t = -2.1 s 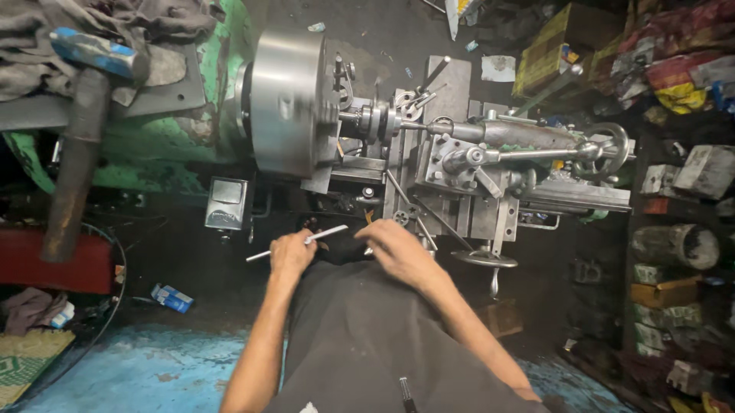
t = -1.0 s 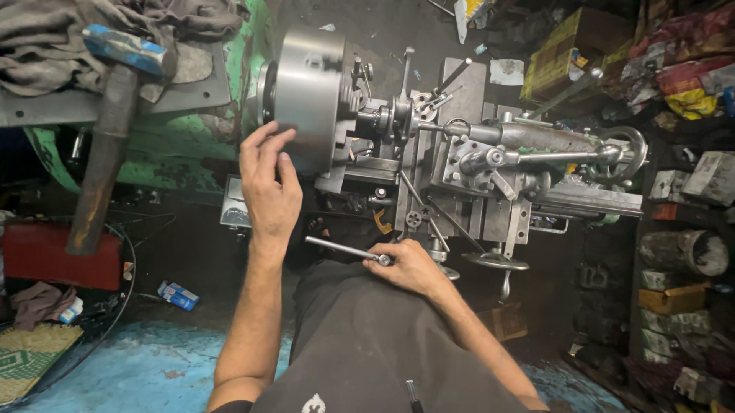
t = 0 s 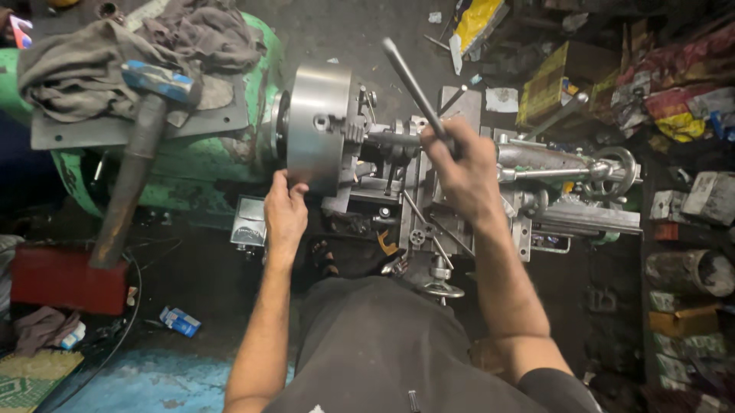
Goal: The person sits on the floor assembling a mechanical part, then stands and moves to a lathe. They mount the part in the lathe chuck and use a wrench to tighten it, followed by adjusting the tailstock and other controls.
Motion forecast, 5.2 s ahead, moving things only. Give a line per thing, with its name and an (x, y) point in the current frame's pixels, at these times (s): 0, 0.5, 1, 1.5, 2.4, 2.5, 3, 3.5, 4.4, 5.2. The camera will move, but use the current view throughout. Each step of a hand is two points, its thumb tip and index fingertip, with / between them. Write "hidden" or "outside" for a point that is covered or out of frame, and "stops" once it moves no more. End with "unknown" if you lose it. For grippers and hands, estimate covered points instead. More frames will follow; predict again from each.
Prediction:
T-handle chuck key: (430, 115) (355, 36) (300, 146) (310, 167) (328, 63) (328, 57) (333, 70) (328, 109) (309, 106) (333, 32)
round steel lathe chuck: (320, 130) (328, 128) (324, 116) (322, 120) (317, 146) (317, 146) (317, 146) (318, 143) (321, 124) (316, 131)
left hand: (298, 184)/(293, 168) (316, 193)/(294, 173) (307, 170)/(321, 135) (327, 181)/(323, 166) (332, 66)/(326, 48) (337, 67)/(327, 50) (343, 74)/(323, 59) (326, 124)/(320, 102) (295, 115)/(290, 105) (346, 54)/(329, 29)
right hand: (428, 141)/(425, 140) (341, 38)/(358, 37) (316, 178)/(326, 140) (326, 212)/(337, 174) (324, 85)/(350, 66) (337, 94)/(363, 74) (475, 53)/(481, 28) (478, 116)/(484, 121) (484, 125)/(489, 131) (482, 120)/(486, 127)

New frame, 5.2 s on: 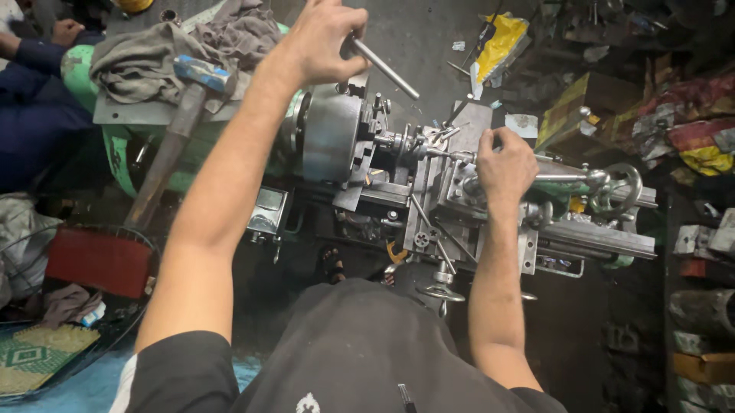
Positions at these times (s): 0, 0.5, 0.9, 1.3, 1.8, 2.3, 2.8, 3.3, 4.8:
T-handle chuck key: (354, 44) (333, 137) (296, 195) (300, 176) (308, 178) (319, 202) (314, 253) (375, 256) (317, 229)
round steel lathe chuck: (333, 132) (339, 116) (335, 114) (339, 121) stops
left hand: (363, 62)/(351, 41) (331, 154)/(337, 129) (301, 157)/(306, 153) (300, 178)/(308, 177) (295, 211)/(309, 202) (359, 245)/(365, 225) (292, 223)/(290, 207) (270, 225)/(248, 213) (302, 221)/(304, 237)
right hand: (488, 130)/(492, 138) (394, 172)/(386, 143) (332, 227)/(336, 180) (339, 253)/(328, 218) (336, 263)/(323, 232) (372, 285)/(377, 267) (327, 285)/(316, 272) (381, 282)/(378, 264) (421, 188)/(398, 188)

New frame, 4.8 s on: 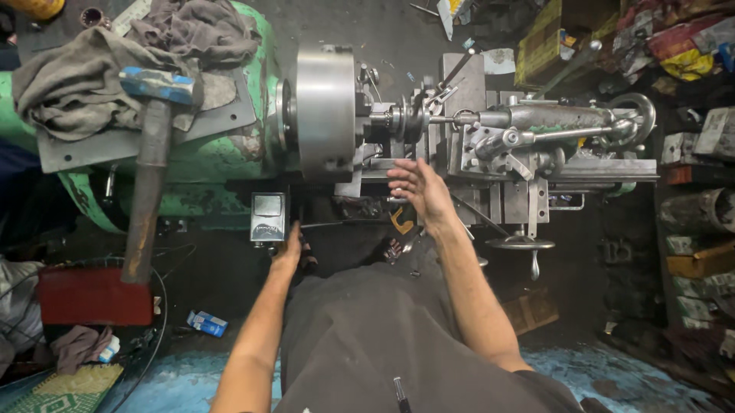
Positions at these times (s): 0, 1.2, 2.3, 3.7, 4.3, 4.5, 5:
left hand: (300, 215)/(305, 230) (308, 231)/(298, 205) (385, 120)/(378, 103) (390, 125)/(379, 103) (387, 123)/(375, 100) (385, 123)/(373, 100) (393, 165)/(388, 152)
right hand: (422, 160)/(396, 164) (495, 134)/(467, 165) (379, 101)/(378, 101) (374, 110)/(373, 104) (379, 83)/(380, 87) (377, 69)/(389, 66) (366, 73)/(374, 81)

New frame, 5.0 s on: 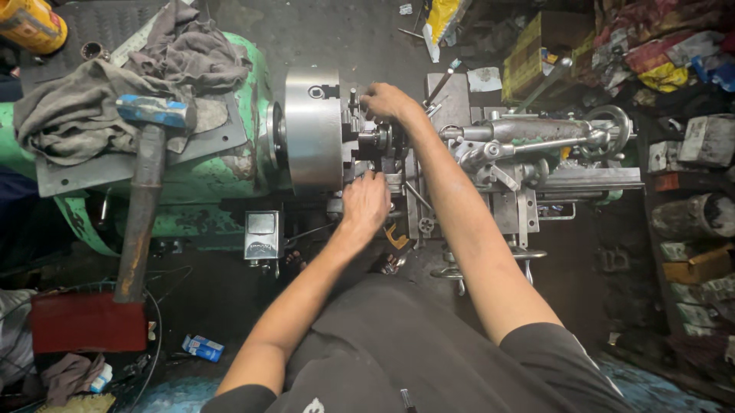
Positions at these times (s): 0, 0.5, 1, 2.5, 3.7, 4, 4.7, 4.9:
left hand: (383, 183)/(378, 170) (385, 160)/(375, 140) (388, 155)/(373, 134) (343, 206)/(344, 201) (346, 217)/(348, 214) (348, 222)/(347, 219) (343, 197)/(345, 192) (343, 197)/(344, 191)
right hand: (354, 96)/(362, 103) (352, 92)/(355, 101) (351, 96)/(359, 113) (478, 112)/(475, 109) (501, 116)/(501, 111) (501, 110)/(500, 104) (480, 109)/(486, 114) (477, 110)/(483, 117)

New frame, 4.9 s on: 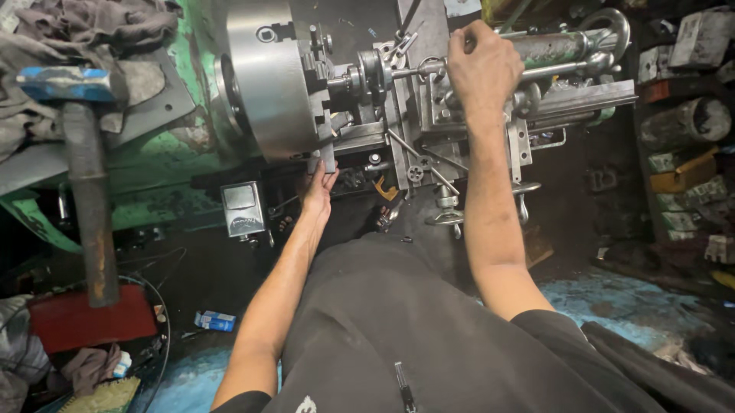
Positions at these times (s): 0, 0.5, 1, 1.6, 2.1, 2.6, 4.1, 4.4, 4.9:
left hand: (322, 153)/(323, 147) (323, 153)/(325, 148) (265, 212)/(235, 204) (249, 221)/(219, 217) (267, 222)/(227, 209) (324, 175)/(319, 169) (323, 176)/(319, 170) (323, 176)/(320, 171) (308, 207)/(287, 192)
right hand: (457, 31)/(464, 38) (458, 31)/(466, 40) (463, 38)/(467, 50) (465, 43)/(471, 55) stops

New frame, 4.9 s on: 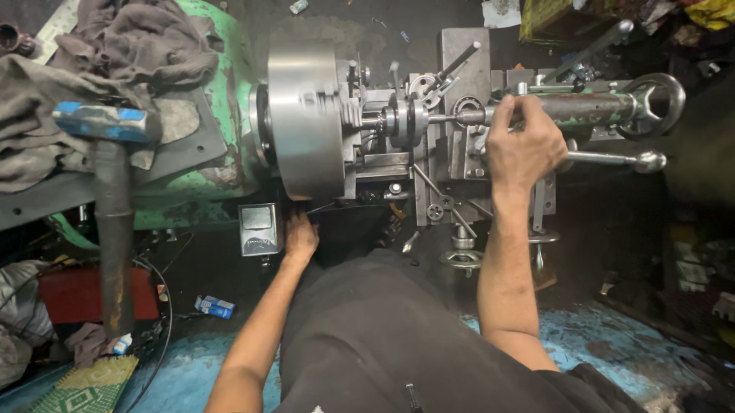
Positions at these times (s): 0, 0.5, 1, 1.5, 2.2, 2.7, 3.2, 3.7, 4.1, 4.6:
T-handle chuck key: (317, 210) (318, 213) (334, 253) (385, 248) (317, 131) (292, 119) (306, 85) (305, 66) (317, 110) (301, 53)
round steel lathe chuck: (307, 119) (307, 119) (307, 119) (307, 120) (311, 146) stops
left hand: (321, 219)/(302, 201) (308, 226)/(299, 209) (345, 261)/(348, 248) (311, 189)/(278, 169) (293, 183)/(266, 166) (327, 75)/(303, 26) (333, 46)/(316, 24) (326, 39)/outside (319, 75)/(285, 39) outside
right hand: (507, 98)/(509, 110) (425, 203)/(428, 192) (357, 268)/(352, 242) (383, 246)/(382, 237) (319, 79)/(332, 68) (329, 90)/(342, 60) (363, 23)/(380, 43) outside (546, 73)/(556, 71) (528, 66)/(539, 66)

